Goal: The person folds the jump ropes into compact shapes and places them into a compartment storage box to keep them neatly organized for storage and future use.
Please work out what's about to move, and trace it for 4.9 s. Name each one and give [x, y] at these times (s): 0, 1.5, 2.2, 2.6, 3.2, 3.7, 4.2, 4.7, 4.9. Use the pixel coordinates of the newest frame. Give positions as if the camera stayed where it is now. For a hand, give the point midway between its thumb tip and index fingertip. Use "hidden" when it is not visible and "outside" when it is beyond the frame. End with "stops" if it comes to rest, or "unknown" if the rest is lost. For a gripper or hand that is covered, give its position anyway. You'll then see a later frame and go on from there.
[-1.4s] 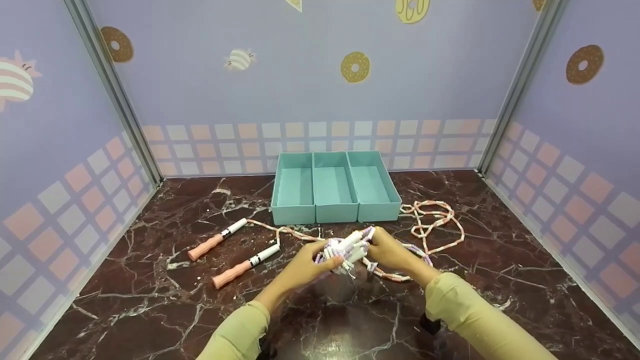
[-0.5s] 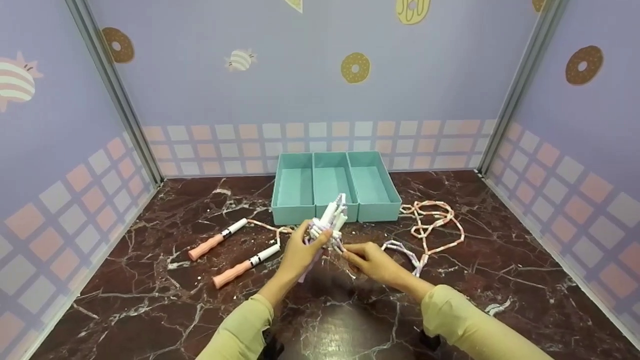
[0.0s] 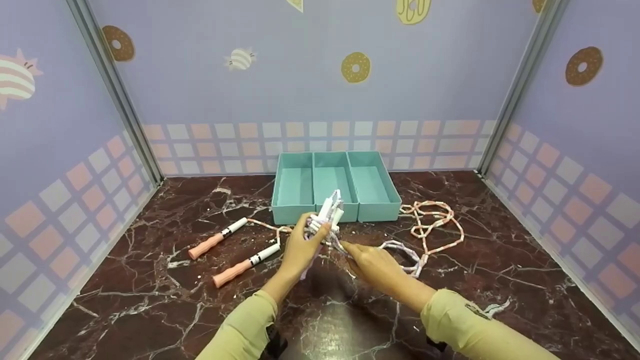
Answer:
purple and white jump rope: [322, 227] [331, 250] [342, 264] [348, 273] [350, 274] [351, 259] [343, 249] [336, 236] [326, 229]
left hand: [323, 216] [334, 240] [351, 255] [352, 267] [353, 267] [352, 253] [348, 246] [339, 234] [331, 227]

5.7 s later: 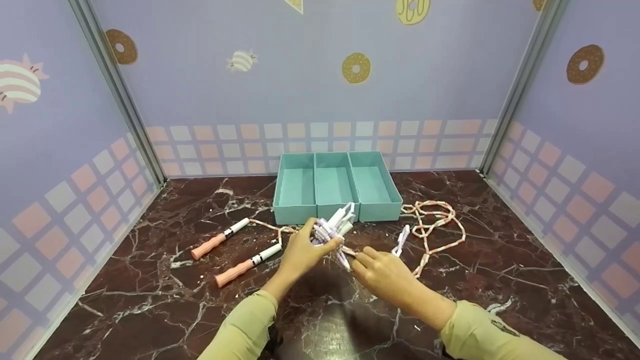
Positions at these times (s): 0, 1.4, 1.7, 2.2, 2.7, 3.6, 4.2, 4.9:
purple and white jump rope: [329, 232] [345, 259] [347, 267] [349, 273] [351, 278] [353, 266] [340, 244] [330, 236]
left hand: [331, 230] [352, 259] [355, 268] [356, 270] [355, 275] [353, 260] [342, 239] [332, 231]
right hand: [351, 264] [357, 256] [357, 263] [355, 254] [358, 239] [353, 243] [351, 249] [349, 248]

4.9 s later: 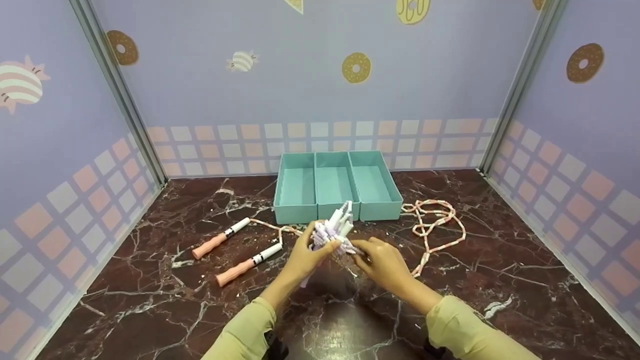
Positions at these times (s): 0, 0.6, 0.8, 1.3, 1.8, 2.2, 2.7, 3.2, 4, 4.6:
left hand: [333, 230] [330, 226] [331, 226] [327, 223] [332, 232] [339, 235] [341, 241] stops
right hand: [349, 247] [353, 247] [351, 243] [359, 231] [363, 226] [358, 226] [352, 231] [355, 228] [352, 237] [349, 232]

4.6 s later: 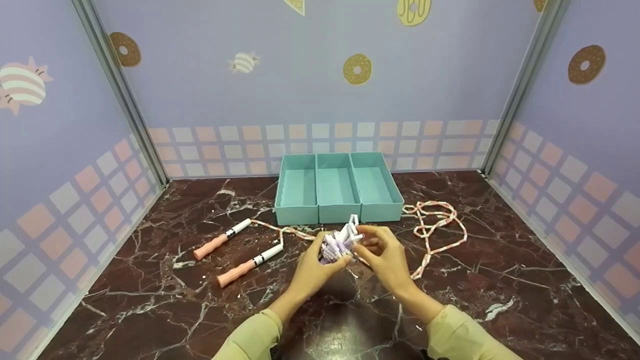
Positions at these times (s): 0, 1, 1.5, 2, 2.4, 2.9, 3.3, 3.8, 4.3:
purple and white jump rope: [337, 245] [338, 248] [335, 234] [335, 234] [335, 230] [333, 226] [331, 221] [325, 210] [320, 197]
left hand: [341, 242] [340, 244] [332, 230] [334, 228] [335, 223] [331, 220] [328, 214] [323, 204] [317, 191]
right hand: [350, 233] [359, 240] [360, 241] [356, 247] [354, 243] [349, 238] [352, 228] [359, 209] [368, 203]

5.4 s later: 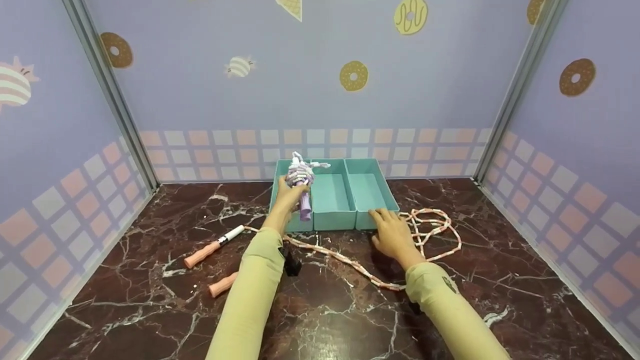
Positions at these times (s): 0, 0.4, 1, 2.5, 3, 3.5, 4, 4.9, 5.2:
purple and white jump rope: [300, 179] [289, 174] [291, 167] [293, 187] stops
orange and white jump rope: [226, 284] [226, 284] [226, 284] [226, 284] [226, 284] [226, 284] [226, 284] [226, 284] [252, 259]
left hand: [297, 179] [287, 175] [289, 165] [298, 189] [286, 193] [266, 198] [253, 203] [231, 218] [225, 226]
right hand: [368, 219] [368, 218] [369, 218] [364, 218] [365, 218] [366, 218] [331, 215] [273, 238] [261, 254]

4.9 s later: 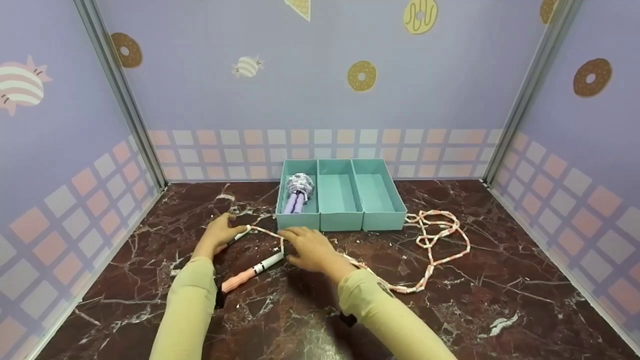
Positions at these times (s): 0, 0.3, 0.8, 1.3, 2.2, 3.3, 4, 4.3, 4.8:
orange and white jump rope: [258, 268] [259, 268] [263, 272] [278, 280] [296, 273] [309, 265] [314, 263] stops
left hand: [238, 217] [232, 226] [228, 239] [231, 251] [276, 249] [305, 253] [311, 255] [313, 264] [312, 266]
right hand: [280, 239] [267, 255] [271, 266] [286, 269] [308, 260] [316, 251] [322, 247] [324, 245] [326, 231]

